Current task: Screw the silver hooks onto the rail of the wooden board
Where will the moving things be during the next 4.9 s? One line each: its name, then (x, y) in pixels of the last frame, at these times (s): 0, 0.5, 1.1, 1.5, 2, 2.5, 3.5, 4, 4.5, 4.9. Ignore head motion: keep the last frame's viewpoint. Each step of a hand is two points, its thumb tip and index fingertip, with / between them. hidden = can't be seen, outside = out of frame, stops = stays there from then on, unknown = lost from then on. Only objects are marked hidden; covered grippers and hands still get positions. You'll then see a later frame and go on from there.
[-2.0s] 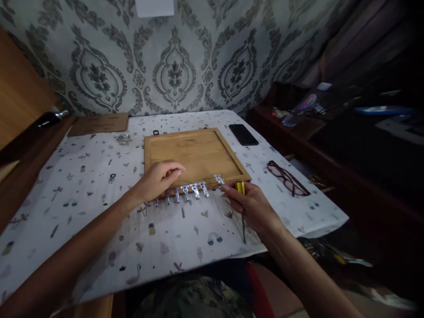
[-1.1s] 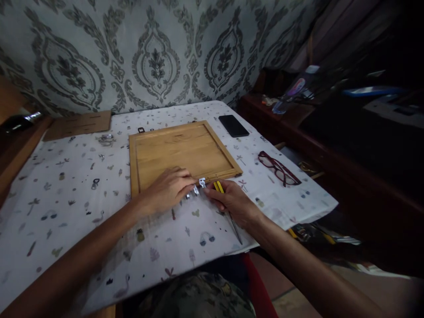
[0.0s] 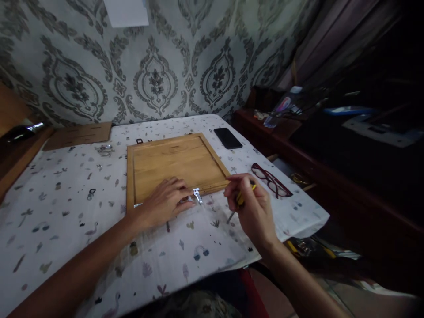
yellow and black screwdriver: (241, 200) (211, 191) (206, 192) (207, 192) (207, 193) (212, 201) (206, 206) stops
right hand: (238, 176)/(226, 182) (200, 192)/(207, 199) (196, 202)/(194, 192) (197, 203)/(195, 192) (196, 202)/(195, 188) (202, 201)/(201, 203) (203, 198)/(201, 208) (203, 202)/(200, 208) (204, 203)/(200, 206) (205, 203)/(199, 205)

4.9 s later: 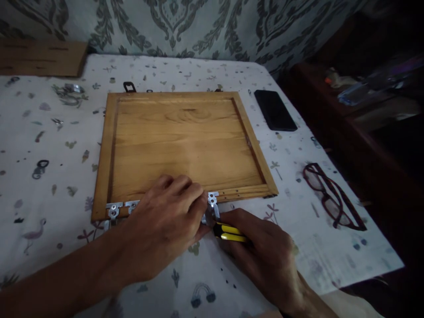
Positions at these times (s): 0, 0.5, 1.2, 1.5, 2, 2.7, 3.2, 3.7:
yellow and black screwdriver: (229, 233) (229, 233) (232, 224) (224, 222) (224, 223) (223, 223) (223, 222) (314, 220)
left hand: (210, 220)/(203, 202) (206, 217)/(204, 202) (205, 216)/(204, 200) (205, 216)/(205, 200) (204, 217)/(204, 201) (201, 222)/(207, 198) (205, 215)/(206, 197) (203, 216)/(203, 202)
right hand: (227, 226)/(214, 224) (227, 225)/(213, 227) (228, 220)/(218, 203) (224, 221)/(211, 202) (222, 221)/(212, 202) (221, 222)/(210, 204) (222, 221)/(209, 201) (278, 215)/(258, 192)

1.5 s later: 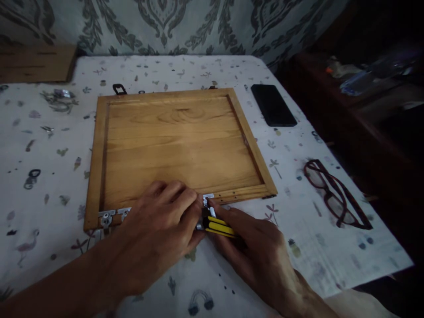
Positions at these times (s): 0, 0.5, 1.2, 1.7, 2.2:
yellow and black screwdriver: (219, 227) (219, 227) (218, 227) (219, 227) (312, 225)
right hand: (218, 226)/(206, 205) (217, 227)/(207, 206) (216, 227)/(205, 208) (217, 225)/(204, 205) (274, 220)/(253, 195)

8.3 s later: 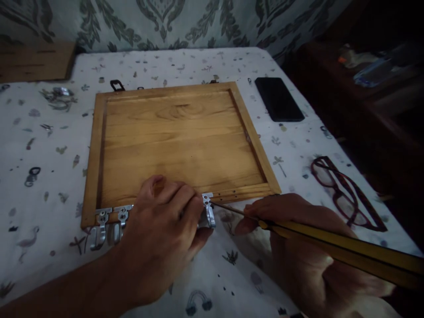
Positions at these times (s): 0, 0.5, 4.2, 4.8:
yellow and black screwdriver: (318, 240) (326, 248) (306, 240) (312, 243)
left hand: (205, 218)/(200, 206) (193, 226)/(198, 202) (45, 139)/(54, 142) (187, 195)/(183, 200)
right hand: (278, 238)/(250, 211) (294, 241)/(259, 217) (279, 232)/(249, 218) (291, 246)/(247, 222)

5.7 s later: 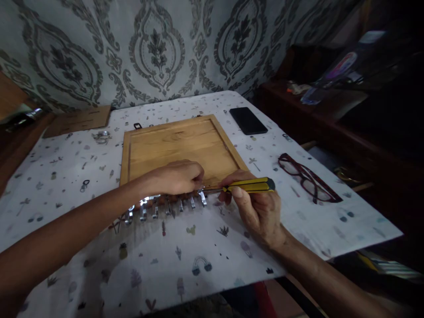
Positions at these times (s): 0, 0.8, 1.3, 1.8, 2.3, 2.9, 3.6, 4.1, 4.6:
left hand: (199, 185)/(196, 189) (201, 185)/(195, 189) (200, 185)/(193, 188) (200, 186)/(195, 189) (199, 186)/(198, 187) (201, 185)/(196, 188) (181, 174)/(182, 179) (79, 165)/(89, 163) (87, 159)/(95, 159)

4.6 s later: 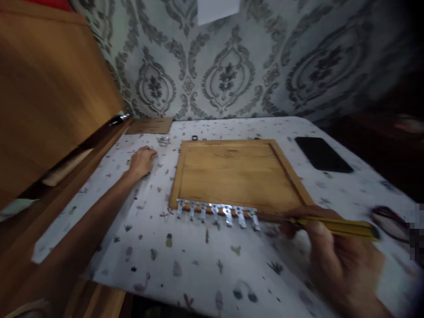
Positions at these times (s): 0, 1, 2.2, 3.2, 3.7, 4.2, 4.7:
left hand: (153, 155)/(156, 156) (242, 202)/(245, 206) (249, 211)/(250, 221) (252, 206)/(254, 218) (255, 207)/(252, 216) (252, 209)/(251, 215) (252, 212)/(252, 215)

